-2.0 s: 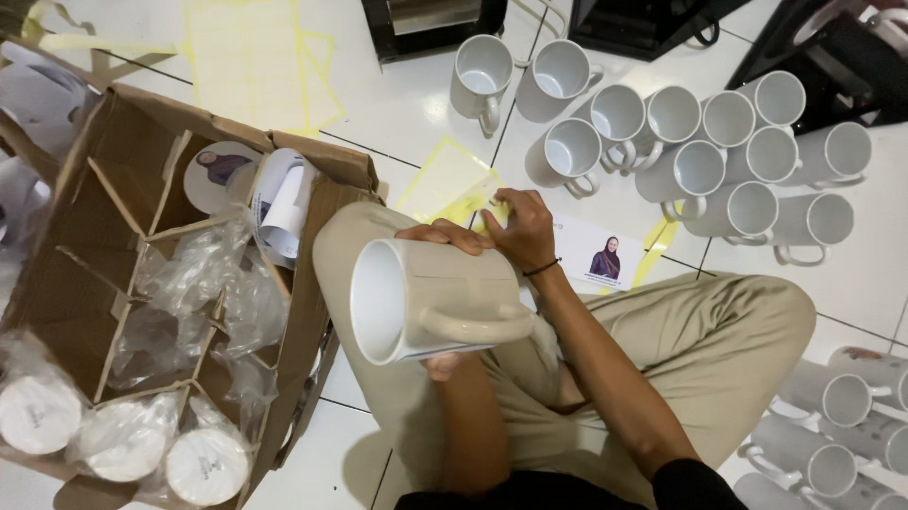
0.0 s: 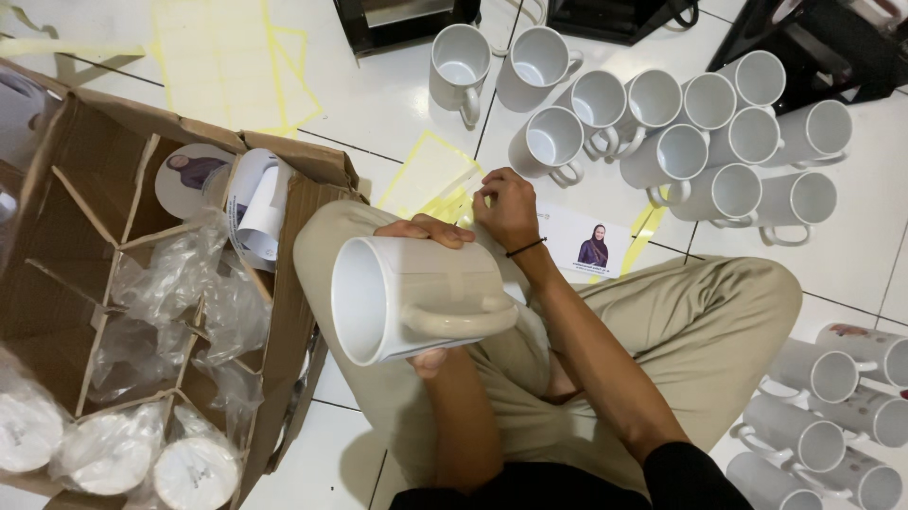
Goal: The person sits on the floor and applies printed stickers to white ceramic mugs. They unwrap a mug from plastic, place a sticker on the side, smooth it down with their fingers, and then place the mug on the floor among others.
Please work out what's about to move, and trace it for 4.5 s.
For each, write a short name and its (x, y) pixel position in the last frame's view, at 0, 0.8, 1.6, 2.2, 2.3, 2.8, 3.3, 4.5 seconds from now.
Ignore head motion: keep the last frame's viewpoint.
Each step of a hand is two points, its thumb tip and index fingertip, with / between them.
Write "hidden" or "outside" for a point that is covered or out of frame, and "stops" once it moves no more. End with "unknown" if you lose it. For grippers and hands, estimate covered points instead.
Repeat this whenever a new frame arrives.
white mug wrapped in transfer paper: hidden hidden hidden (450, 236) (467, 225) (495, 223) (490, 229) (510, 231)
small strip of tape: hidden (476, 202) (498, 196) (621, 225) (642, 250) (562, 266) (545, 258) (554, 272)
right hand: (479, 203)/(482, 204) (479, 207)/(494, 203) (507, 197)/(509, 199) (630, 223)/(648, 219) (658, 251)/(667, 246) (569, 274)/(575, 240) (550, 260)/(564, 230) (545, 272)/(600, 210)

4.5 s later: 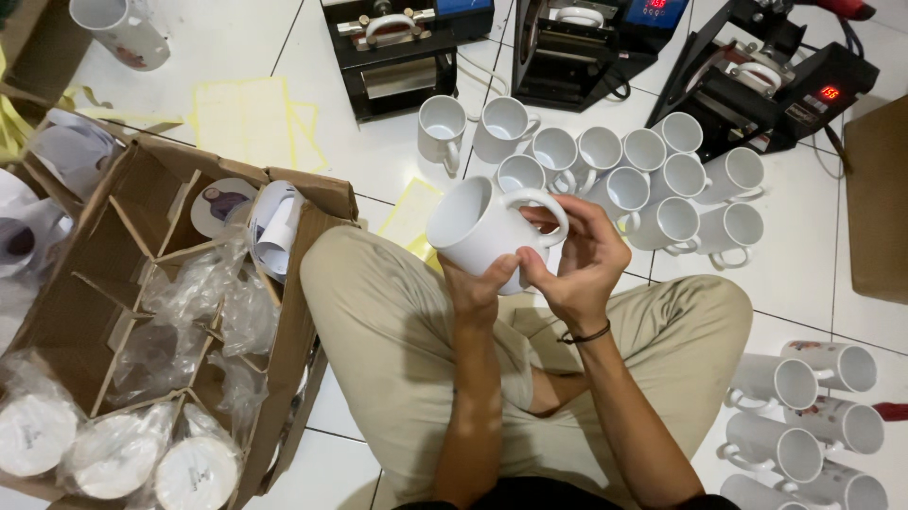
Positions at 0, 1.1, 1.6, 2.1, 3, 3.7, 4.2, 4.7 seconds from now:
white mug wrapped in transfer paper: (485, 235) (596, 279) (592, 268) (581, 279) (549, 228) (545, 261) (549, 272) (547, 279)
left hand: (527, 263)/(454, 219) (624, 324)/(597, 241) (605, 329)/(587, 245) (598, 327)/(587, 258) (509, 255)/(491, 218) (514, 229)/(563, 232) (522, 245)/(568, 246) (530, 241)/(570, 260)
right hand: (512, 254)/(551, 206) (602, 311)/(617, 266) (606, 310)/(622, 267) (598, 284)/(612, 304) (575, 263)/(570, 274) (569, 290)/(576, 285) (576, 297)/(583, 292) (574, 303)/(585, 294)

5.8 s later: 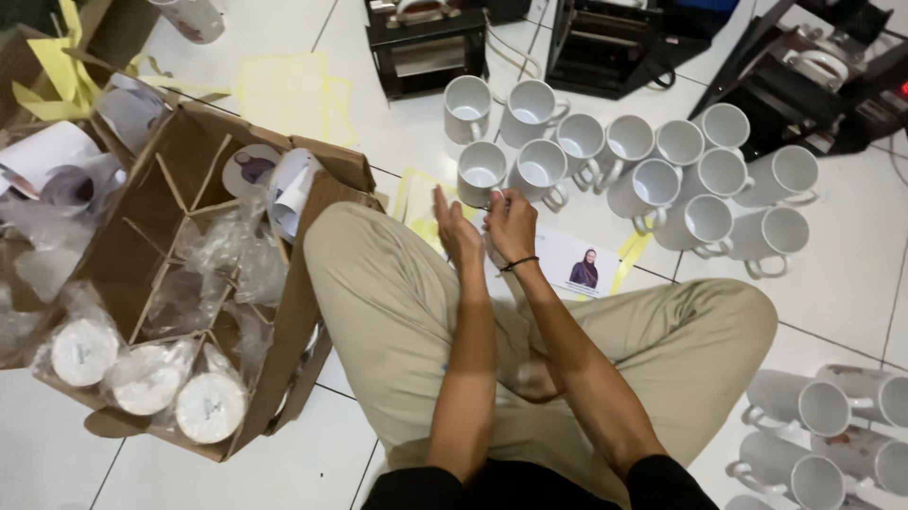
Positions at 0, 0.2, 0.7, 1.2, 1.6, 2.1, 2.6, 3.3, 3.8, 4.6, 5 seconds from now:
white ceramic mug: (146, 380) (146, 380) (146, 380) (146, 375) (135, 375) (133, 380) (244, 233) (357, 212) (352, 225) (396, 223) (401, 229)
clear plastic mug bag: (152, 371) (152, 371) (152, 371) (155, 370) (146, 370) (141, 378) (268, 228) (377, 214) (372, 227) (415, 224) (419, 231)
left hand: (456, 211)/(436, 190) (467, 210)/(459, 186) (299, 233)/(325, 203) (71, 396)/(98, 366) (63, 432)/(85, 411) (46, 496)/(32, 494) (119, 328)/(34, 316) (70, 366)/(52, 339) (102, 379)/(48, 342) (208, 333)/(160, 317) (196, 339)/(178, 341)
right hand: (495, 195)/(490, 206) (496, 192)/(497, 199) (407, 204)/(400, 198) (184, 358)/(168, 352) (181, 366)/(158, 361) (158, 379)/(143, 373) (275, 264)/(250, 235) (393, 247)/(387, 222) (385, 258)/(379, 237) (432, 259)/(428, 242) (438, 267)/(436, 248)

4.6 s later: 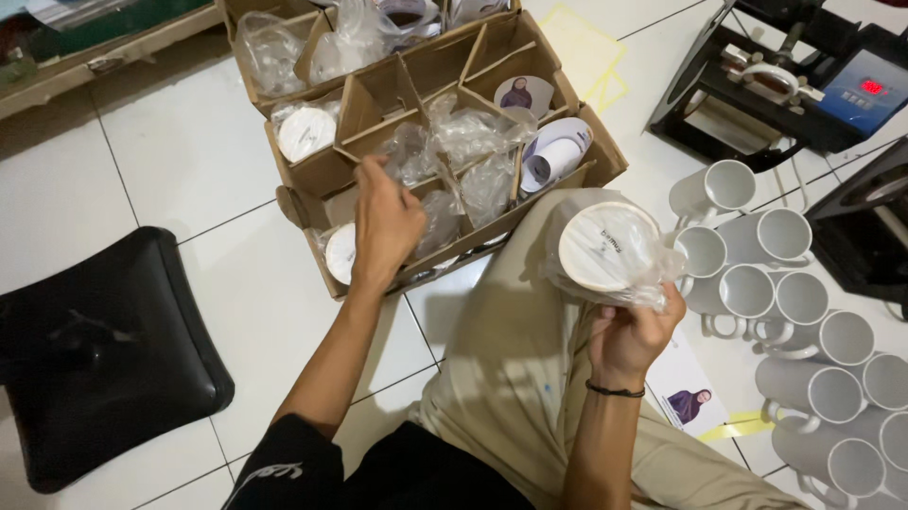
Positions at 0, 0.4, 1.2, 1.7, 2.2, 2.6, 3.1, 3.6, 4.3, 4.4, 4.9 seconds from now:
white ceramic mug: (606, 245) (603, 251) (645, 357) (707, 396) (747, 399) (791, 446) (763, 413) (780, 407) (756, 373) (760, 377) (756, 410)
clear plastic mug bag: (621, 259) (617, 265) (639, 366) (690, 403) (725, 390) (769, 434) (747, 398) (770, 405) (747, 374) (751, 377) (756, 389)
left hand: (412, 209)/(393, 170) (400, 206)/(387, 196) (625, 362)/(648, 311) (676, 341)/(656, 360) (724, 310)/(703, 338) (793, 387)/(770, 401) (724, 344)/(711, 360) (752, 450)/(765, 380) (728, 399)/(730, 343) (721, 399)/(725, 345) (741, 363)/(711, 376)
right hand: (625, 303)/(636, 288) (621, 312)/(635, 297) (623, 439)/(646, 417) (752, 429)/(723, 433) (726, 435)/(727, 440) (810, 465)/(777, 463) (785, 447)/(762, 446) (805, 463)/(777, 452) (782, 429)/(751, 431) (800, 443)/(767, 437) (788, 460)/(796, 440)

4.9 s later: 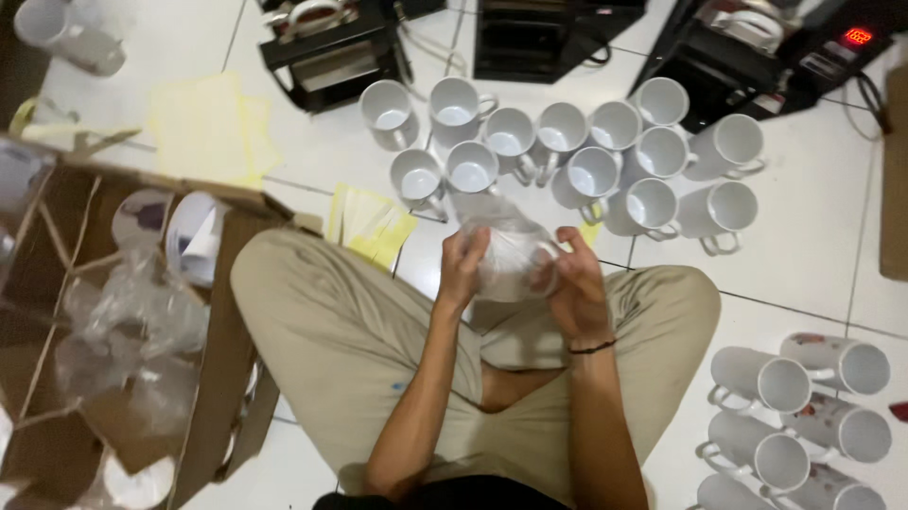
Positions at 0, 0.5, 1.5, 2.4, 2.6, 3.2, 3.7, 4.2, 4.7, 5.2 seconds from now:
white ceramic mug: (509, 262) (493, 252) (408, 271) (591, 228) (590, 230) (614, 225) (611, 223) (611, 225) (545, 256) (541, 240)
clear plastic mug bag: (504, 244) (440, 232) (144, 380) (156, 388) stops
printed portrait sticker sheet: (506, 265) (506, 265) (506, 265) (506, 265) (506, 265) (513, 260) (516, 256) (519, 239) (499, 203) (509, 237)
left hand: (484, 233)/(485, 258) (412, 236)/(430, 266) (168, 417)/(182, 390) unknown
right hand: (562, 271)/(564, 246) (537, 284)/(538, 259) (476, 317)/(476, 286) (642, 256)/(636, 275) (640, 259)/(634, 279) (666, 254)/(652, 282) (664, 252)/(649, 280) (669, 271)/(653, 292) (557, 281)/(584, 284) (582, 258)/(577, 280)

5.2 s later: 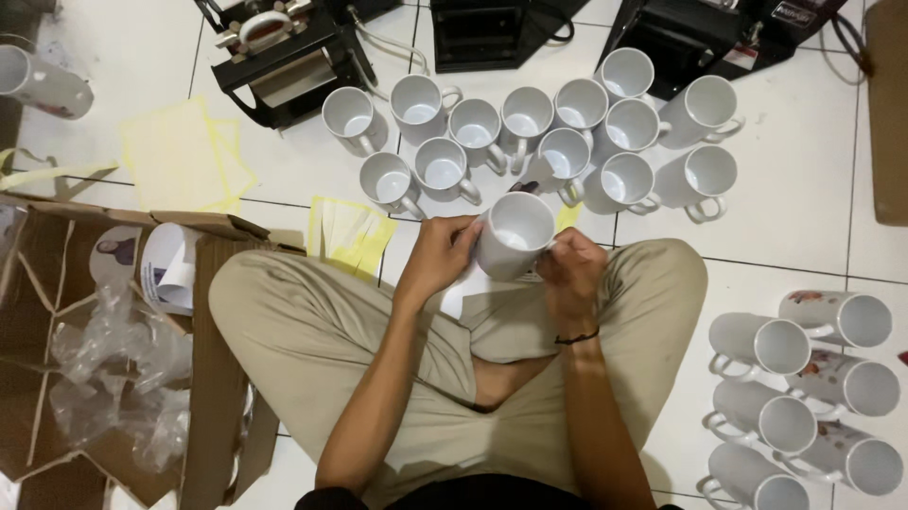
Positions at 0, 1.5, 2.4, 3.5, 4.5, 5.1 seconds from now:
white ceramic mug: (515, 235) (505, 234) (502, 238) (489, 241) (465, 249) (469, 252)
printed portrait sticker sheet: (490, 234) (499, 255) (498, 257) (486, 246) (465, 256) (468, 259)
left hand: (472, 236)/(487, 231) (506, 245)/(505, 212) (504, 235)/(500, 223) (511, 260)/(496, 235) (490, 263)/(467, 226) (481, 258)/(470, 227)
right hand: (557, 250)/(556, 271) (544, 240)/(540, 251) (544, 234)/(535, 246) (529, 240)/(535, 244) (481, 280)/(495, 236) (475, 292)/(495, 245)

